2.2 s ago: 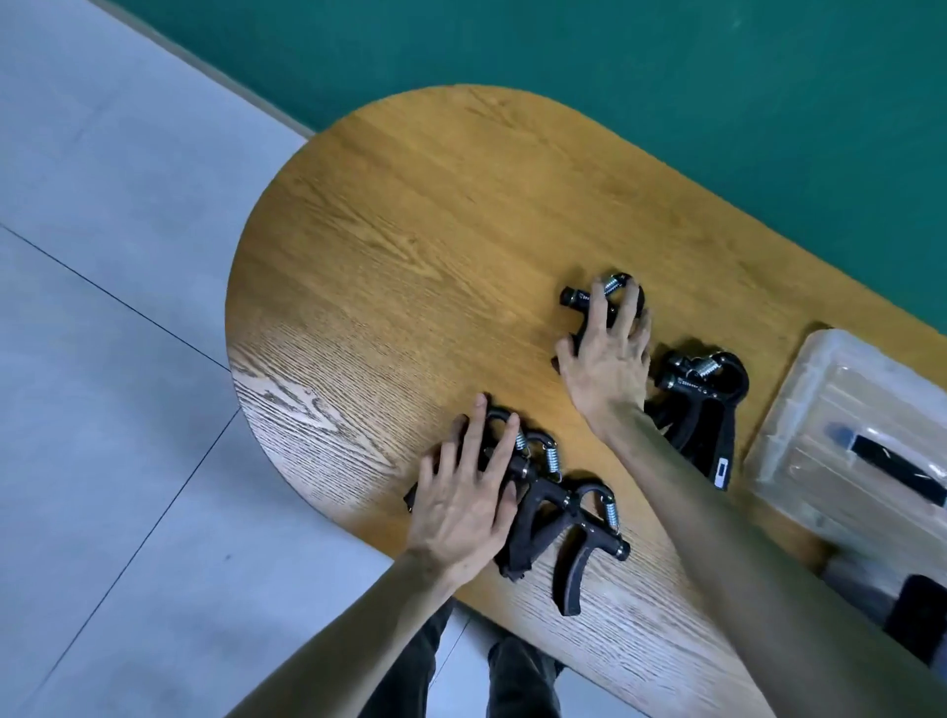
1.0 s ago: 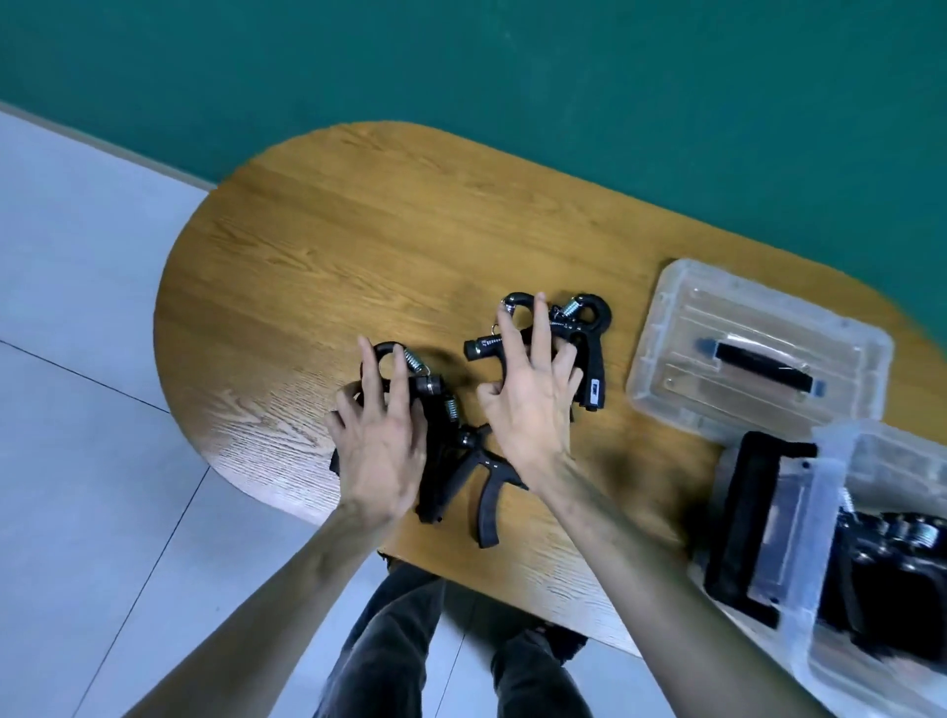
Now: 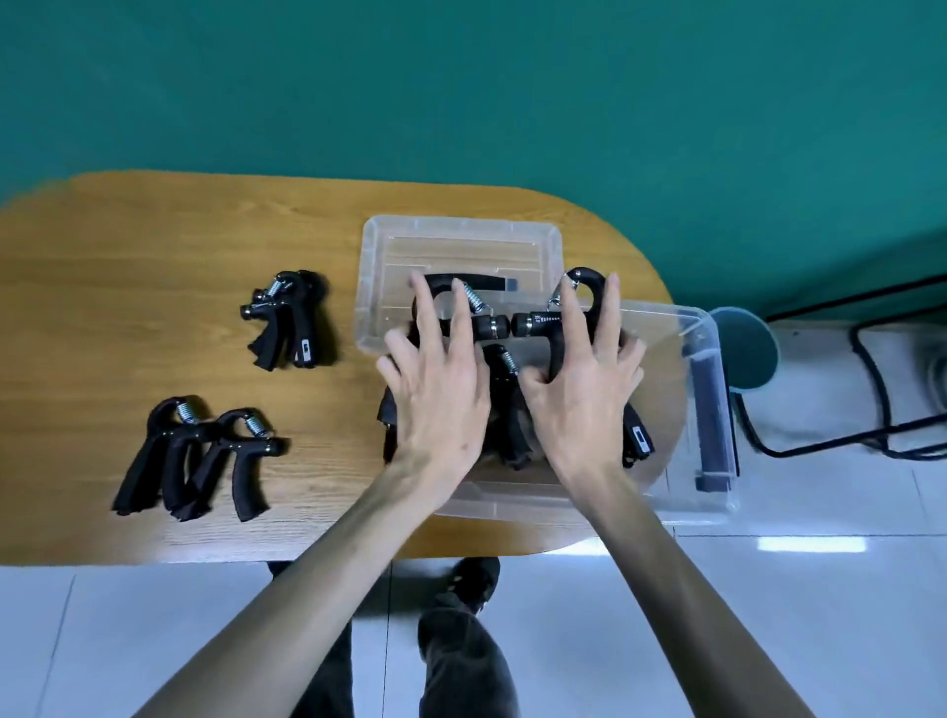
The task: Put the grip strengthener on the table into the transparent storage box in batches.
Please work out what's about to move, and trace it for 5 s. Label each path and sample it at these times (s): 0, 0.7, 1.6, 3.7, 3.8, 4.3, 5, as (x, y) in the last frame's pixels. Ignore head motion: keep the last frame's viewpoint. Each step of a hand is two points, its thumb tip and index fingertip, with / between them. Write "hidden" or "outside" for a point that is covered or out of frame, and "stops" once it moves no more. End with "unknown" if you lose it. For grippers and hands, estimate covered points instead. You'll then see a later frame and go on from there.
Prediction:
black grip strengthener: (441, 348) (501, 387) (497, 382) hidden hidden hidden hidden
black grip strengthener: (577, 333) (600, 391) (591, 391) hidden hidden hidden hidden
black grip strengthener: (160, 449) (160, 449) (160, 449) (139, 450) (122, 445) (189, 430) (511, 379)
black grip strengthener: (283, 315) (283, 315) (283, 315) (273, 350) (268, 371) (363, 395) (627, 384)
left hand: (468, 351)/(450, 286) (519, 395)/(505, 340) (531, 381)/(498, 323) (166, 473)/(146, 396) (159, 460)/(131, 391) (247, 438)/(195, 349) (533, 395)/(530, 317)
right hand: (537, 370)/(569, 282) (584, 419)/(597, 352) (551, 389)/(564, 342) (257, 366)/(242, 315) (255, 395)/(237, 338) (336, 442)/(330, 347) (622, 402)/(629, 331)

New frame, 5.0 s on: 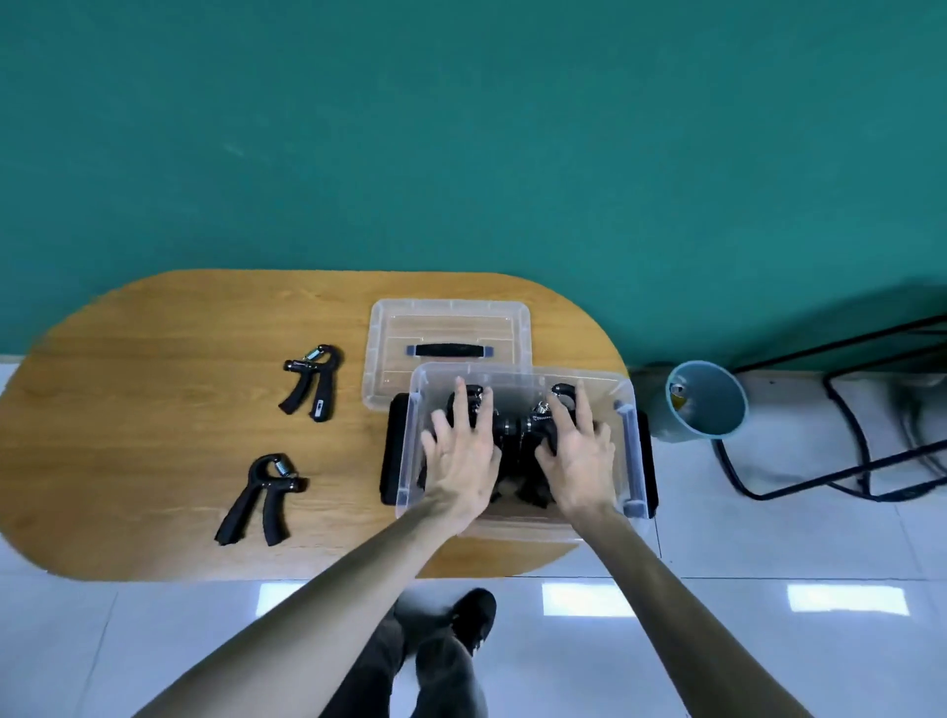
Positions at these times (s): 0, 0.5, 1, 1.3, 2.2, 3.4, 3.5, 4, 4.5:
black grip strengthener: (265, 493) (265, 493) (265, 493) (265, 493) (265, 493) (245, 484) (233, 472) (276, 407) (460, 418)
black grip strengthener: (315, 378) (315, 378) (315, 378) (315, 378) (315, 378) (312, 404) (304, 408) (362, 373) (555, 420)
left hand: (485, 441)/(481, 384) (475, 452)/(478, 393) (470, 453)/(478, 392) (494, 427)/(473, 389) (268, 470)/(251, 449) (268, 490)/(240, 447) (256, 474)/(228, 435) (299, 419)/(267, 371) (480, 427)/(460, 375)
right hand: (551, 445)/(555, 393) (541, 452)/(549, 410) (539, 452)/(551, 410) (521, 448)/(535, 405) (285, 388)/(304, 361) (298, 419)/(293, 382) (290, 424)/(287, 387) (345, 392)/(341, 344) (534, 435)/(545, 389)

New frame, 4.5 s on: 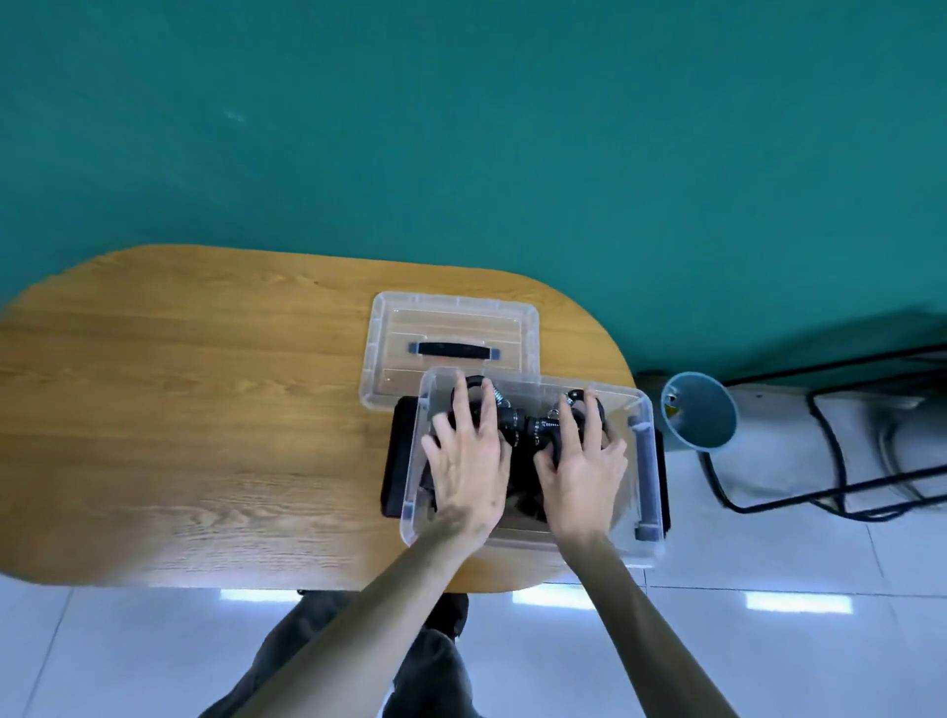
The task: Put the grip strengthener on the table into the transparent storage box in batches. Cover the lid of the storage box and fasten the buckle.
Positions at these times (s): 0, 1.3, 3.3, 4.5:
black grip strengthener: (574, 437) (552, 449) (552, 449) hidden
clear box lid with black handle: (451, 349) (451, 349) (466, 303) (540, 443)
left hand: (495, 441)/(477, 384) (484, 340)/(467, 298) (449, 275)/(433, 245) (518, 411)/(500, 368)
right hand: (552, 451)/(566, 404) (516, 363)/(539, 317) (479, 278)/(495, 247) (586, 428)/(609, 388)

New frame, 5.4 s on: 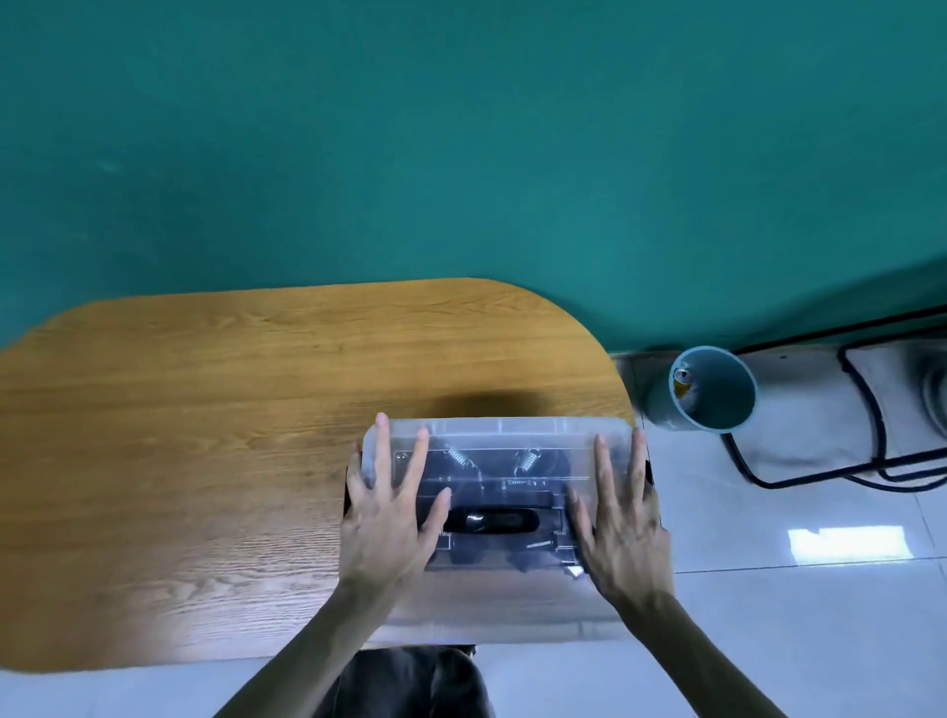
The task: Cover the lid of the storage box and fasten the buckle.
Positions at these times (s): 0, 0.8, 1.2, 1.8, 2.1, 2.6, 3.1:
black box buckle: hidden (356, 498) (351, 505) (354, 520) stops
left hand: (450, 490)/(422, 434) (409, 508)/(369, 451) (407, 509)/(381, 452) (447, 503)/(412, 451) (447, 501)/(413, 455) stops
right hand: (575, 496)/(596, 453) (600, 500)/(645, 447) (614, 496)/(652, 452) (567, 507)/(594, 459) (572, 507)/(584, 463) stops

